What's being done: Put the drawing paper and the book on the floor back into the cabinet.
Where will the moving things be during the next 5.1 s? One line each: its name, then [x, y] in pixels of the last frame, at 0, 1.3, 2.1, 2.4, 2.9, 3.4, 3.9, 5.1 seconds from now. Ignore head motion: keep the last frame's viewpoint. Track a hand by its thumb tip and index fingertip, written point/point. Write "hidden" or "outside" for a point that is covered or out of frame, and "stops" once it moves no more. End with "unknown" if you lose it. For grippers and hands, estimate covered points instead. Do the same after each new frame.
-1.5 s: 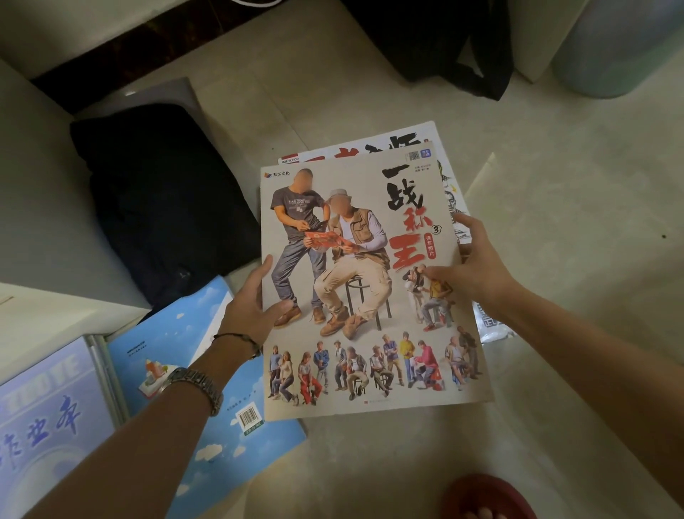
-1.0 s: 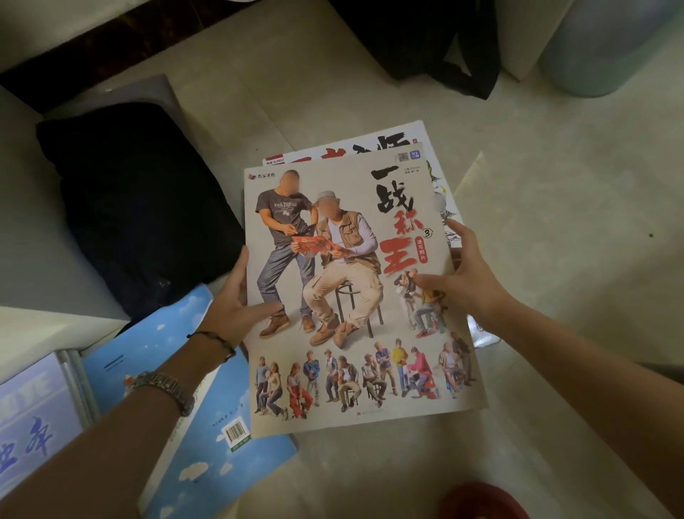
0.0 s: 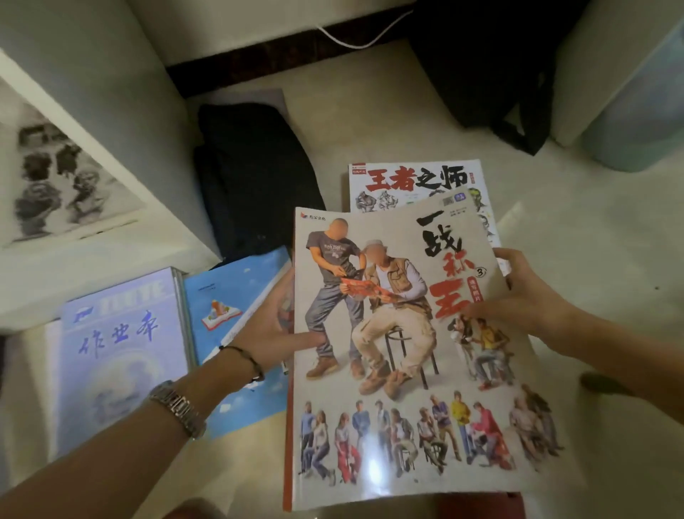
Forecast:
cream art book with colorful people on the cover: [411, 337] outside [22, 317] [44, 301] [47, 303] [20, 307] [35, 268] [2, 247]
left hand: [322, 333]/[310, 269] outside outside [23, 332]/outside [35, 332]/outside [48, 369]/[6, 340] [39, 325]/[2, 296] [77, 353]/[81, 325]
right hand: [460, 310]/[482, 255] [117, 374]/[123, 284] [130, 268]/[135, 221] [157, 267]/[149, 222] [166, 288]/[168, 245] [173, 347]/[175, 289] [160, 310]/[165, 259] [167, 329]/[132, 302]

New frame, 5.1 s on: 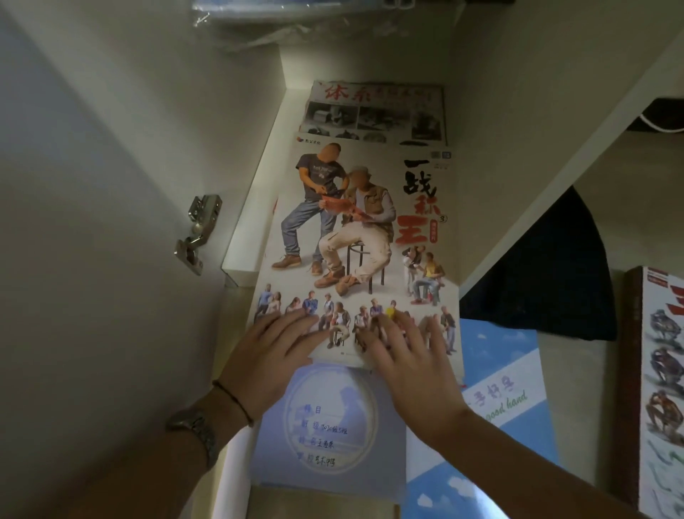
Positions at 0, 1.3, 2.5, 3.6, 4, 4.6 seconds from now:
cream art book with colorful people on the cover: [363, 241] [373, 136] [396, 149] stops
white art book with a kneeling figure sketch: [663, 380] [663, 380] [663, 380] [656, 410] [647, 406] [647, 418]
left hand: [311, 353]/[323, 325] [323, 211]/[327, 187] [521, 373]/[497, 353] outside/[676, 367] [672, 415]/[648, 361] [678, 426]/[663, 391]
right hand: [396, 371]/[379, 325] [394, 212]/[390, 179] outside/[681, 377] outside outside outside

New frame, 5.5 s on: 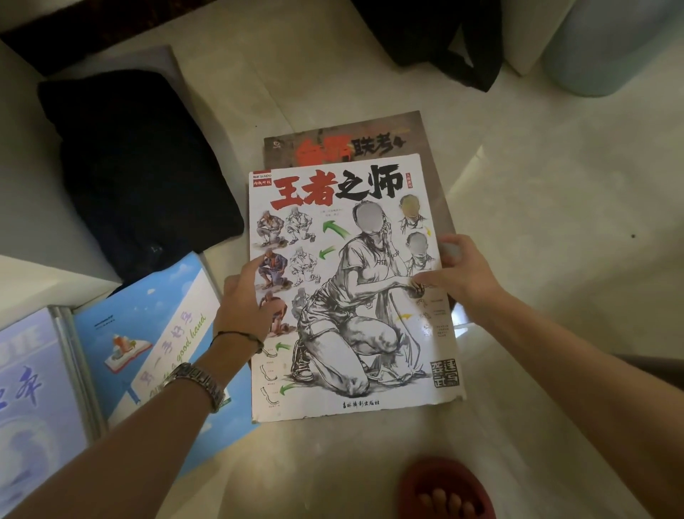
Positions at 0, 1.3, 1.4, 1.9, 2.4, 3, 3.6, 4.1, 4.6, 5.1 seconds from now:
white art book with a kneeling figure sketch: [348, 284] [355, 292] [356, 302] [315, 362] outside outside outside outside outside outside
left hand: [278, 298]/[264, 255] [290, 304]/[259, 244] [291, 309]/[256, 251] [232, 352]/[185, 282] [41, 486]/outside outside outside outside outside outside
right hand: [412, 280]/[434, 244] [403, 275]/[434, 222] [407, 278]/[435, 222] [385, 288]/[405, 216] [219, 347]/[218, 248] outside outside outside outside outside

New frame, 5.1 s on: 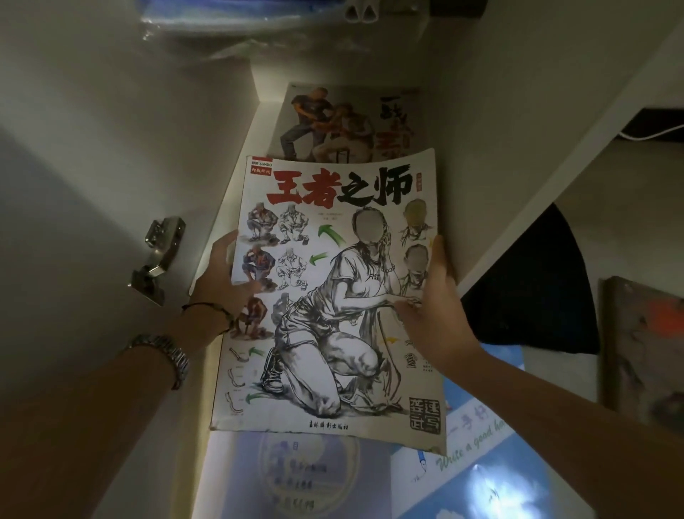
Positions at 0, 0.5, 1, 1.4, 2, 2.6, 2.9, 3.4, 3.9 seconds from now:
white art book with a kneeling figure sketch: [336, 291] [332, 283] [334, 287] [336, 283] [341, 215] [345, 172] [343, 152] [341, 147] [350, 177]
left hand: [261, 285]/[240, 233] [258, 282]/[233, 235] [299, 435]/[294, 357] [296, 424]/[300, 361] [294, 335]/[306, 288] [296, 264]/[307, 241] [299, 243]/[306, 221] [306, 219]/[312, 201] [339, 264]/[332, 252]
right hand: [400, 297]/[436, 232] [331, 371]/[349, 304] [337, 447]/[346, 368] [355, 436]/[355, 365] [361, 345]/[361, 298] [407, 298]/[373, 253] [391, 242]/[360, 195] [386, 237]/[363, 188] [395, 287]/[391, 253]

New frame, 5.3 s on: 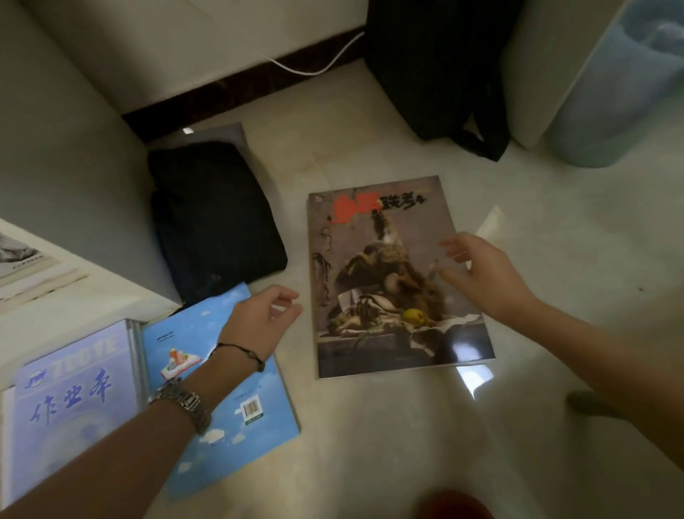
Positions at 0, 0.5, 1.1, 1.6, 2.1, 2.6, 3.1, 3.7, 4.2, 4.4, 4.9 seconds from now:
brown art book with a hare still life: [393, 276] [394, 273] [392, 275] [392, 274] [390, 275] [391, 284] [389, 297] [396, 318] [380, 349] [355, 374] [168, 494]
left hand: [299, 306]/[299, 299] [335, 295]/[322, 276] [351, 296]/[331, 275] [342, 295]/[330, 272] [330, 294]/[320, 269] [325, 290]/[313, 270] [324, 290]/[312, 268] [330, 311]/[310, 270] [291, 340]/[266, 286] [246, 363]/[218, 298] [45, 515]/[15, 412]
right hand: [436, 265]/[441, 243] [435, 285]/[452, 246] [432, 289]/[455, 251] [430, 283]/[453, 251] [438, 277]/[461, 258] [435, 264]/[464, 233] [433, 276]/[457, 247] [433, 294]/[459, 249] [422, 306]/[449, 240] [401, 316]/[425, 242] [246, 410]/[271, 298]

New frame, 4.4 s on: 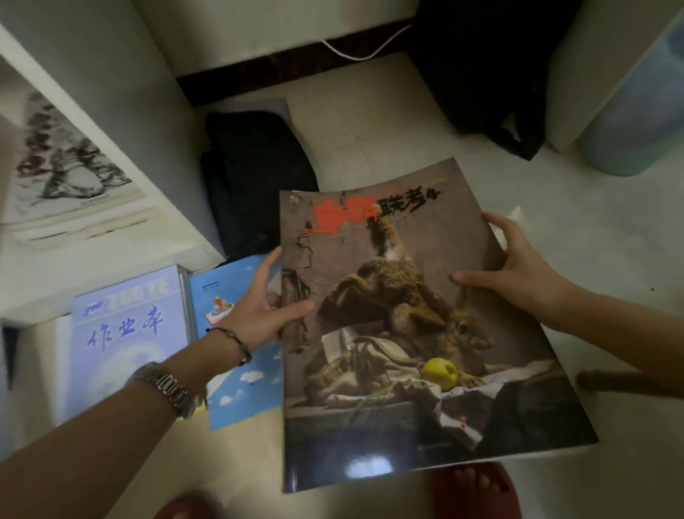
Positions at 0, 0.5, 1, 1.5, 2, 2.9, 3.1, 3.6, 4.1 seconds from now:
brown art book with a hare still life: [408, 319] [266, 384] [106, 416] [38, 392] [43, 335] [116, 335] [118, 335] [118, 336] [90, 327]
left hand: [310, 301]/[285, 244] [153, 395]/[120, 313] outside outside outside [34, 367]/outside [37, 369]/outside [38, 369]/outside [5, 360]/outside
right hand: [452, 273]/[478, 213] [330, 326]/[352, 238] [167, 349]/[181, 257] [93, 335]/[113, 246] [87, 288]/[106, 208] [165, 298]/[179, 246] [168, 302]/[186, 247] [168, 304]/[189, 251] [151, 297]/[155, 236]

